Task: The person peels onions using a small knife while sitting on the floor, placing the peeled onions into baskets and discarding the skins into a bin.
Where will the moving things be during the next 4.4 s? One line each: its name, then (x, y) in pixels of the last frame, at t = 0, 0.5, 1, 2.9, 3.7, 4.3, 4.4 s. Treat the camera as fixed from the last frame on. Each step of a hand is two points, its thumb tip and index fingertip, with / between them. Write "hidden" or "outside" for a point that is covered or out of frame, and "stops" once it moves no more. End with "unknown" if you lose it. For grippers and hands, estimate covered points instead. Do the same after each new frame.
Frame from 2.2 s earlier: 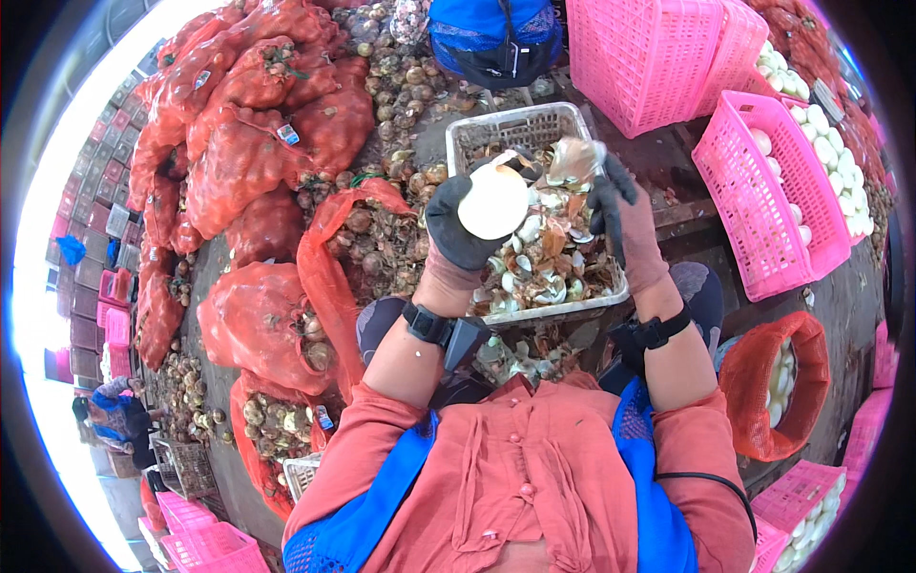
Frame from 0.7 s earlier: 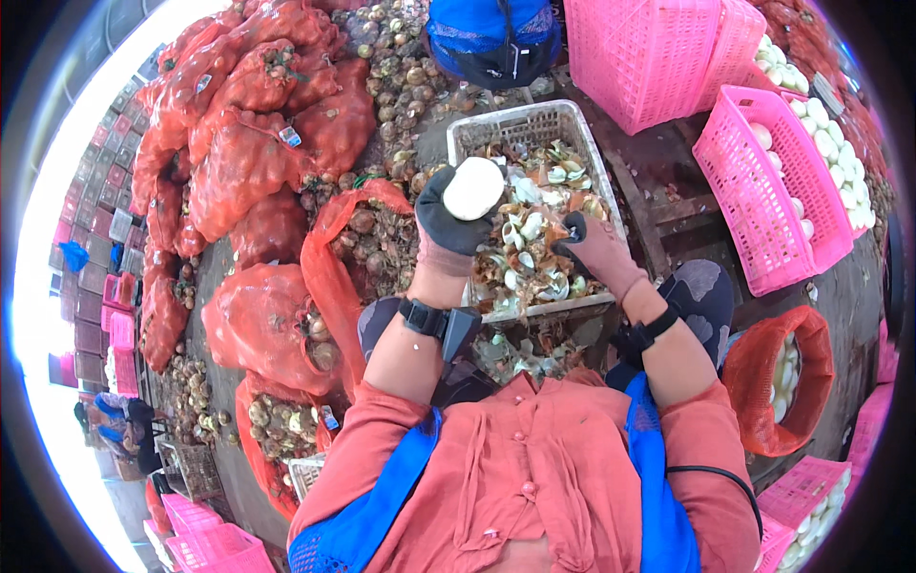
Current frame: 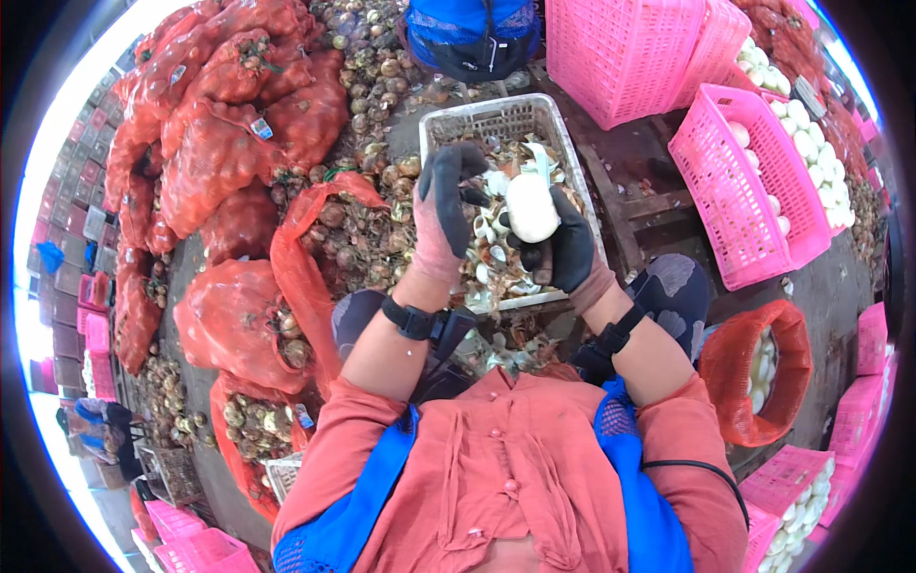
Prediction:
peeled white onion: (531, 208) (601, 238) (705, 244) hidden hidden hidden hidden
small knife: hidden (565, 181) (707, 189) (512, 199) (515, 218) stops
left hand: (456, 165)/(478, 158) (528, 180)/(549, 173) (533, 198)/(514, 147) (378, 305)/(369, 302) (445, 229)/(442, 207) (421, 221)/(414, 198) (424, 235)/(417, 211)
right hand: (558, 189)/(512, 193) (581, 221)/(559, 228) (711, 231)/(678, 215) (520, 243)/(517, 226) (522, 254)/(516, 233) stops

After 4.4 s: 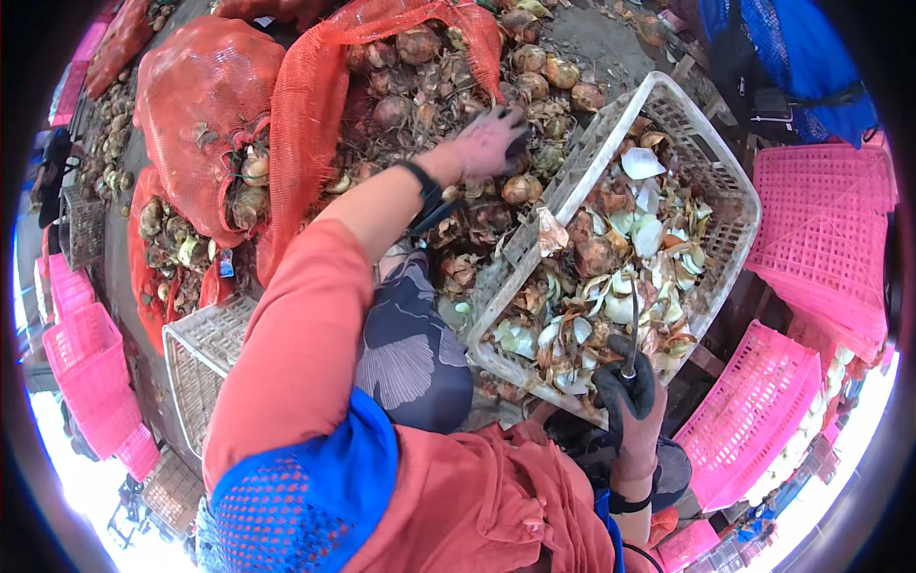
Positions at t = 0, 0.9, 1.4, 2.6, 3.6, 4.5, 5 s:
small knife: (634, 327) (636, 331) (632, 328) (656, 321) (651, 322) (645, 303) (649, 303)
large brown unpeeled onion: (418, 44) (418, 44) (418, 44) (418, 44) (438, 140) (471, 209) (471, 209)
small reddish unpeeled onion: hidden hidden hidden (352, 121) (396, 182) stops
left hand: (509, 169)/(526, 133) (463, 137)/(464, 117) (387, 122)/(377, 101) (344, 113)/(358, 116) (449, 130)/(453, 101) (379, 49)/(377, 39) (366, 72)/(364, 55)
right hand: (605, 380)/(618, 342) (602, 385)/(613, 345) (604, 374)/(615, 344) (627, 371)/(637, 339) (626, 372)/(638, 343) (623, 353)/(633, 328) (631, 353)/(639, 326)

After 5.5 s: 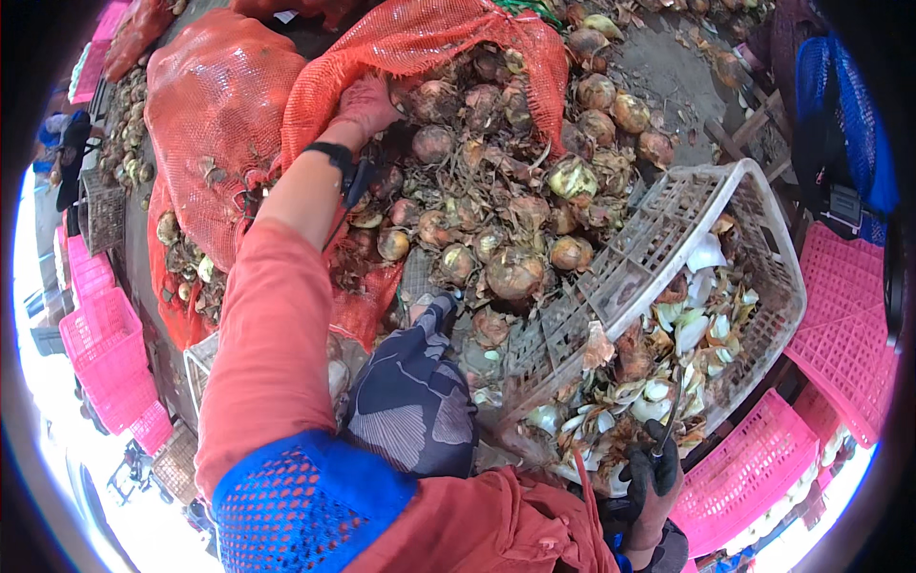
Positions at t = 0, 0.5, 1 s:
left hand: (401, 106)/(391, 71) (545, 260)/(572, 215) (441, 105)/(441, 90)

